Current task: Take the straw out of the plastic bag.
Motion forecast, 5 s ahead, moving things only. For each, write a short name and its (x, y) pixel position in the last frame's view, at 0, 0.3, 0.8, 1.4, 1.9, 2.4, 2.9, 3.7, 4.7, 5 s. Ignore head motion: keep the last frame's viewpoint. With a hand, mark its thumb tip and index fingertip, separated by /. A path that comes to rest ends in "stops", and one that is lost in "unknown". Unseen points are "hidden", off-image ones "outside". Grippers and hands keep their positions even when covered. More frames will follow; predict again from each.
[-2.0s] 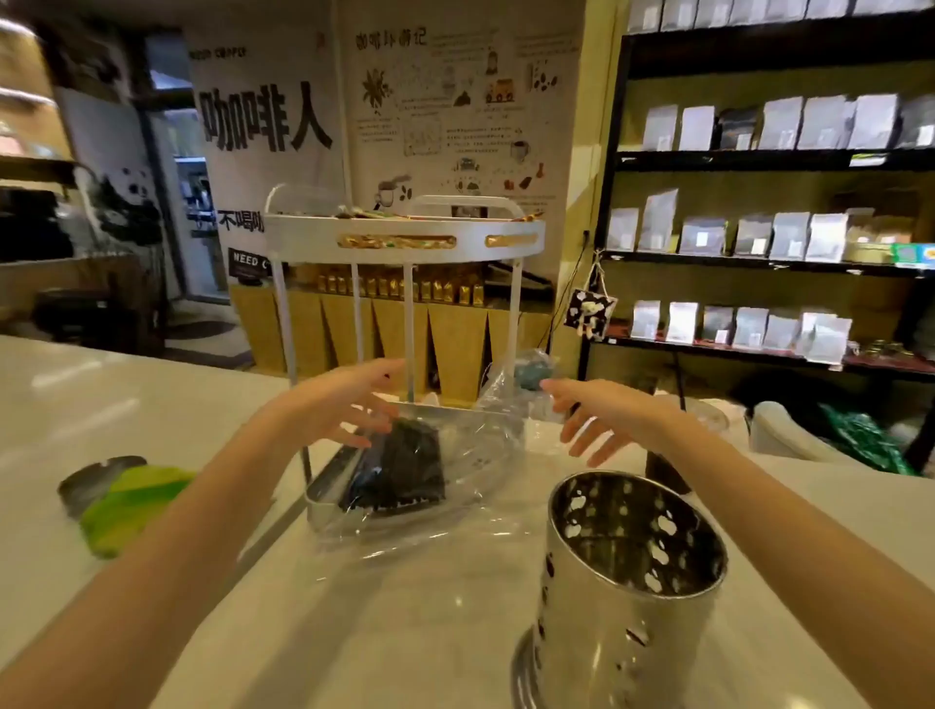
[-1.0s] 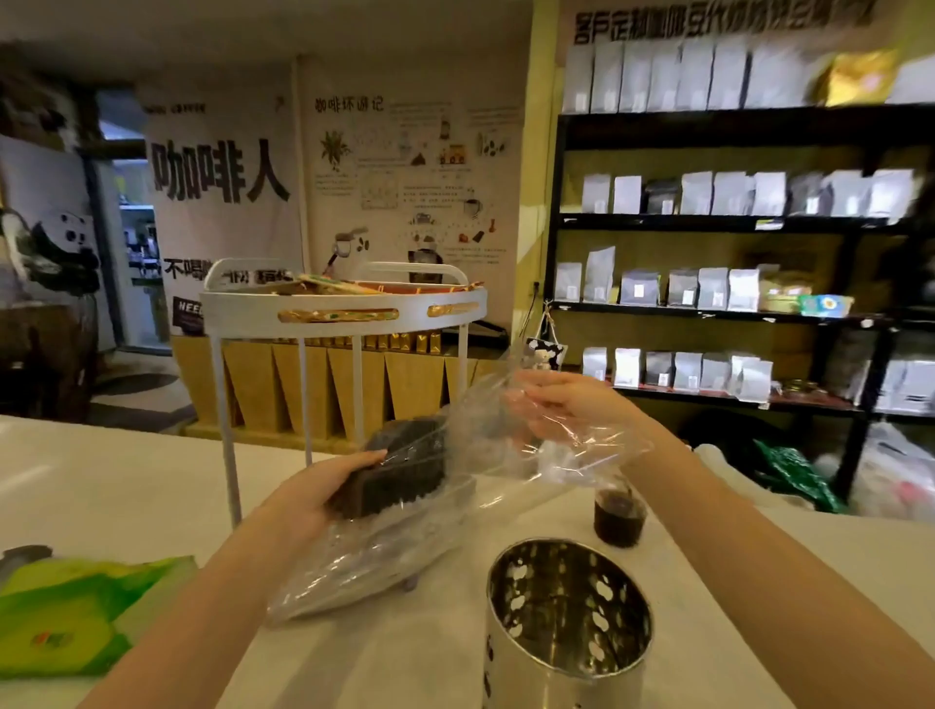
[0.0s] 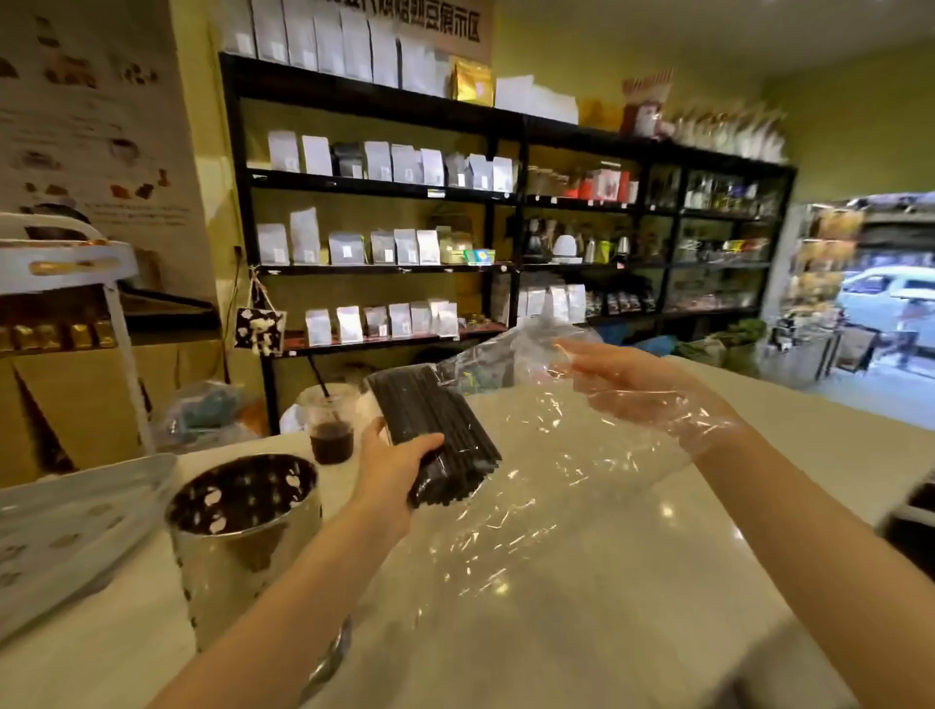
clear plastic bag: (538, 446) (512, 533) (489, 574) (496, 582) (497, 576) (521, 612) (528, 596) (544, 601) (519, 633) (522, 622)
bundle of black straws: (435, 434) (427, 509) (416, 545) (416, 546) (419, 543) (421, 546) (429, 559) (429, 559) (434, 555) (436, 554)
left hand: (443, 432)/(396, 408) (435, 511)/(377, 473) (422, 544)/(379, 504) (425, 605)/(443, 561) (432, 613)/(446, 561) (465, 619)/(488, 578) (586, 668)/(585, 617) (598, 621)/(600, 570) (423, 558)/(394, 531) (411, 545)/(403, 536)
right hand: (564, 367)/(542, 352) (569, 469)/(551, 459) (542, 502)/(544, 459) (434, 694)/(405, 666) (422, 677)/(423, 678) outside (596, 644)/(553, 616) (671, 698)/(661, 694) (542, 516)/(561, 512) (544, 509)/(551, 511)

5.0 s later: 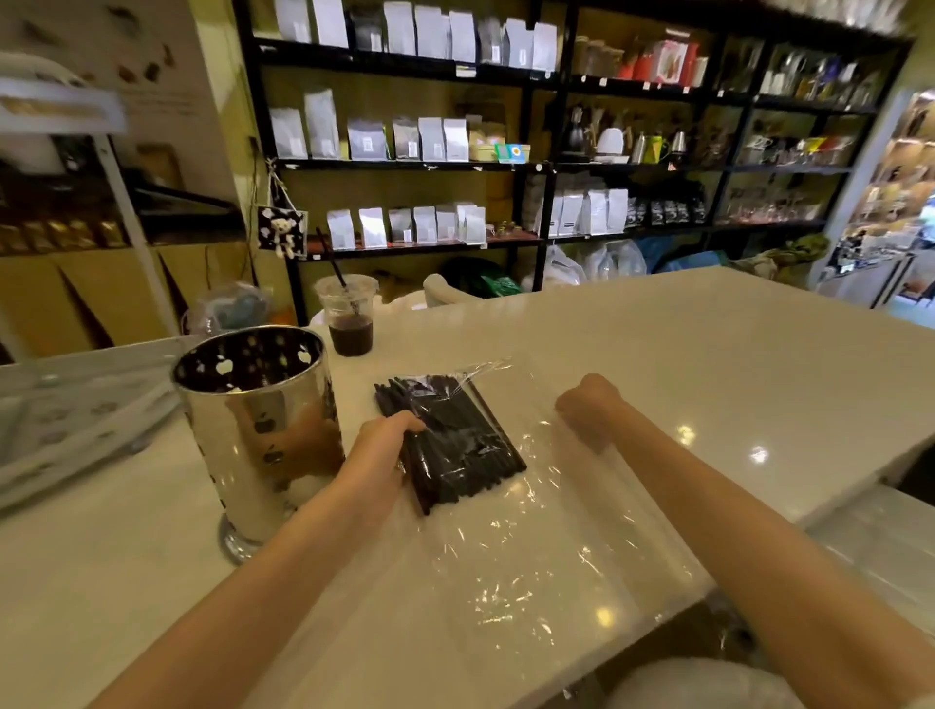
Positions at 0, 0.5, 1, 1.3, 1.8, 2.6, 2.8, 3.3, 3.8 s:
clear plastic bag: (533, 504) (562, 458) (572, 370) (542, 316) (373, 217) (325, 221) (308, 228) (288, 206) (307, 176)
bundle of black straws: (450, 439) (470, 419) (476, 392) (436, 322) (214, 180) (183, 133) (173, 164) (152, 136) (192, 159)
left hand: (426, 429)/(419, 422) (427, 415)/(436, 408) (456, 379)/(481, 406) (415, 291)/(462, 297) (239, 149)/(262, 168) (229, 155)/(225, 162) (219, 191)/(211, 185) (214, 177)/(169, 133) (226, 146)/(180, 98)
right hand: (563, 407)/(570, 409) (542, 309)/(539, 322) (491, 171)/(492, 188) (478, 53)/(475, 74) outside (382, 44)/(368, 51) (317, 94)/(336, 114) (288, 204)/(258, 186) (320, 167)/(295, 152)

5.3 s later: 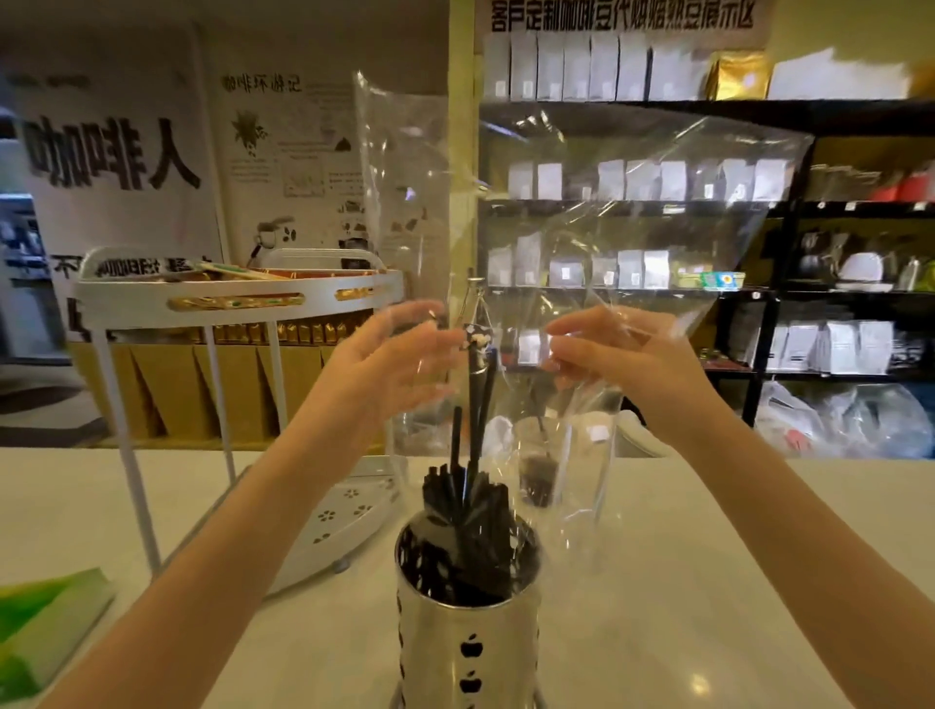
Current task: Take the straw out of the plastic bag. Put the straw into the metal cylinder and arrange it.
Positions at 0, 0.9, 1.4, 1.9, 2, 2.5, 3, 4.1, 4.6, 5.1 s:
clear plastic bag: (533, 300) (545, 234) (689, 134) (790, 366) (817, 459) outside outside outside stops
bundle of black straws: (467, 534) (467, 534) (467, 534) (467, 534) (467, 534) (467, 534) (467, 534) (464, 529) (467, 529) (468, 562)
left hand: (450, 328)/(452, 309) (438, 332)/(451, 329) (516, 276)/(510, 247) (676, 434)/(662, 321) (701, 477)/(707, 408) outside/(662, 665) outside (475, 550)/(464, 467) (486, 552)/(504, 488) (484, 638)/(502, 519)
right hand: (554, 343)/(549, 330) (590, 288)/(579, 279) (738, 144)/(721, 153) (812, 334)/(871, 374) (825, 377)/(876, 421) (796, 582)/(873, 616) (788, 618)/(828, 618) (466, 527)/(452, 480) (476, 525)/(436, 490) (491, 617)/(440, 519)

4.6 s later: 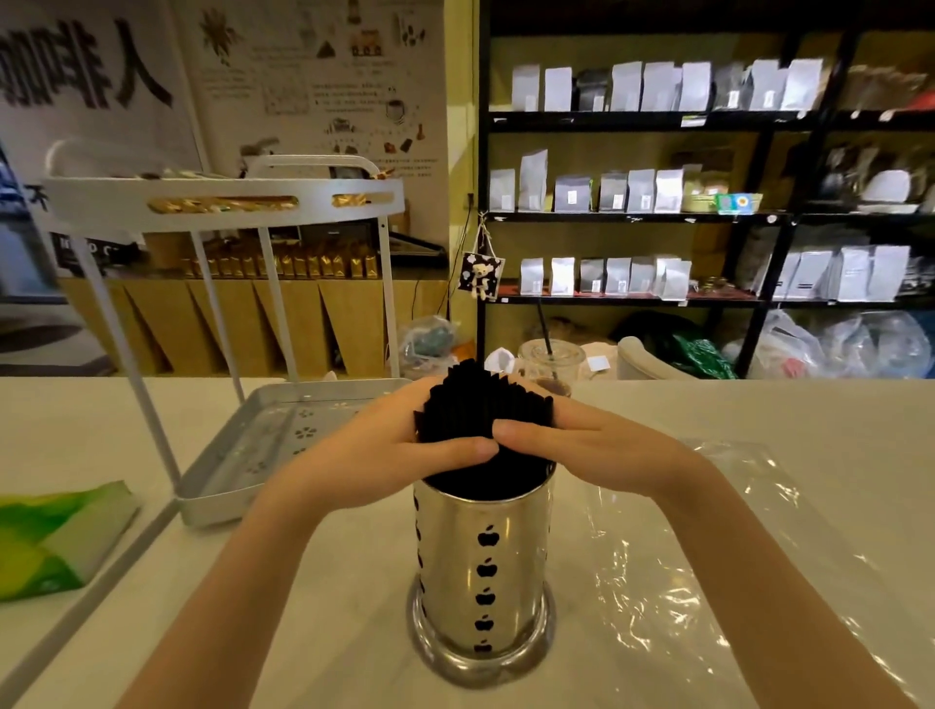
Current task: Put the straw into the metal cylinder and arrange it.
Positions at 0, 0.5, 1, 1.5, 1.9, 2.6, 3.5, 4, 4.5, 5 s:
bundle of black straws: (482, 428) (485, 457) (485, 450) (492, 458) (483, 457) (483, 457) (474, 462) (486, 461) (476, 457) (476, 457)
single black straw: hidden hidden (549, 437) (593, 390) (630, 297) (418, 364) hidden hidden hidden hidden
single black straw: hidden hidden hidden hidden hidden hidden (510, 442) (616, 271) (474, 304) (419, 381)
left hand: (502, 449)/(518, 391) (502, 524)/(516, 421) (539, 488)/(557, 420) (503, 375)/(557, 391) (472, 374)/(503, 355) (389, 277)/(396, 250) (477, 393)/(511, 423) (529, 440)/(556, 361) (331, 288)/(332, 255) (401, 312)/(416, 270)
right hand: (491, 425)/(449, 395) (508, 506)/(457, 416) (547, 446)/(523, 423) (623, 330)/(611, 297) (815, 226)/(801, 195) (541, 434)/(512, 398) (508, 453)/(499, 448) (698, 124)/(679, 95) (622, 333)/(610, 324) (542, 428)/(512, 399)

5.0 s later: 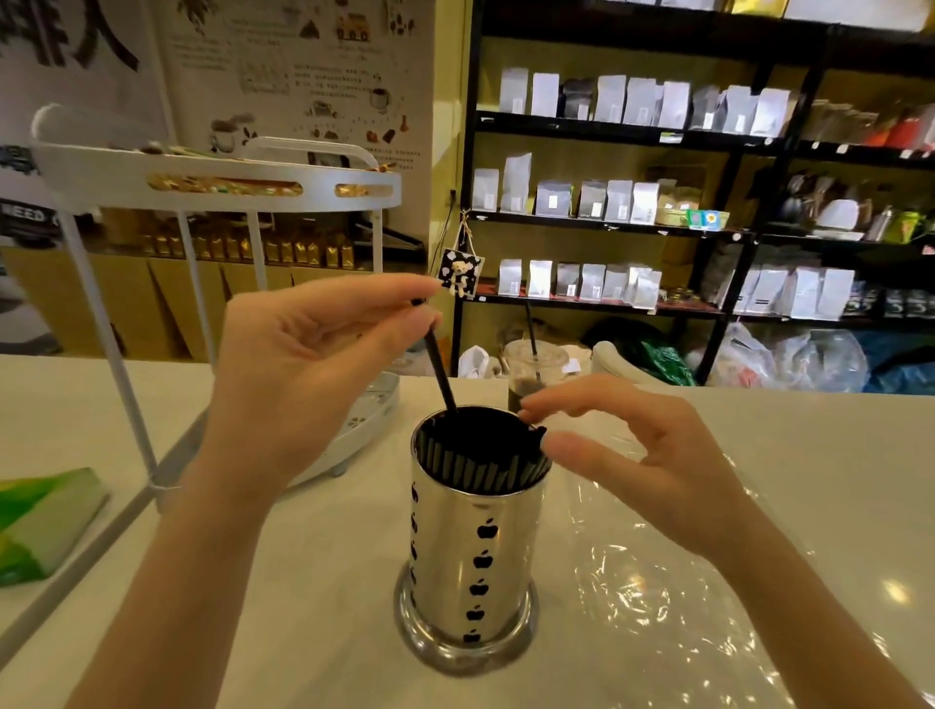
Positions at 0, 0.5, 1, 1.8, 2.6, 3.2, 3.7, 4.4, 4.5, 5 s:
bundle of black straws: (479, 453) (478, 457) (481, 458) (500, 457) (487, 455) (487, 455) (487, 455) (494, 452) (494, 451) (481, 453)
single black straw: hidden hidden hidden (636, 275) (563, 288) (403, 316) hidden hidden hidden hidden
left hand: (427, 310)/(443, 269) (487, 410)/(511, 406) (495, 402)/(522, 437) (531, 404)/(558, 365) (525, 399)/(529, 336) (412, 297)/(417, 266) (494, 377)/(478, 445) (535, 495)/(565, 428) (541, 495)/(562, 424) (772, 605)/(770, 535)
right hand: (551, 427)/(521, 398) (517, 462)/(502, 429) (528, 456)/(512, 425) (797, 75)/(796, 34) (725, 226)/(721, 210) (527, 395)/(496, 403) (494, 483)/(489, 405) (492, 476)/(521, 376) (491, 476)/(516, 377) (709, 514)/(704, 449)

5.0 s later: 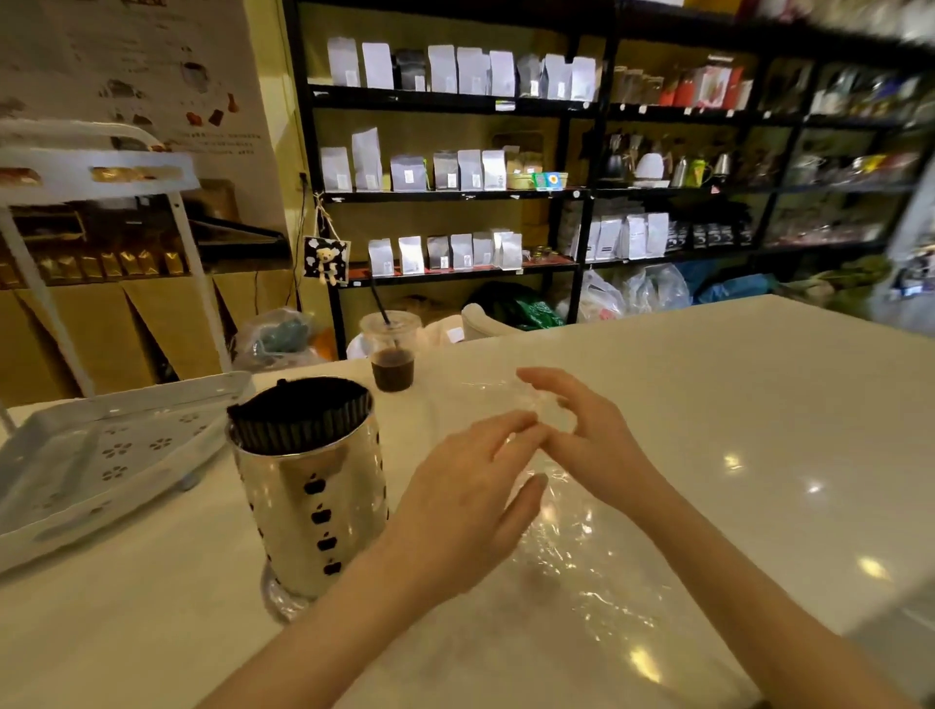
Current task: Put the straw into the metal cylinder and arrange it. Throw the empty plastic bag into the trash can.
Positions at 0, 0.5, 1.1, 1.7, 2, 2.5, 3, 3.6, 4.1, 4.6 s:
clear plastic bag: (562, 519) (557, 513) (566, 504) (626, 447) (604, 439) (612, 441) (595, 466) (604, 460) outside outside
left hand: (549, 473)/(552, 423) (495, 491)/(446, 449) (471, 445)/(464, 418) (516, 364)/(511, 350) (555, 349)/(543, 312) (567, 406)/(559, 375) (512, 384)/(508, 344) (522, 419)/(516, 410) (554, 705)/(563, 565) outside
right hand: (516, 421)/(509, 370) (618, 457)/(648, 460) (669, 441)/(674, 417) (729, 409)/(731, 380) (643, 407)/(631, 380) (671, 395)/(660, 384) (680, 416)/(673, 367) (688, 445)/(690, 444) (741, 491)/(735, 500) outside

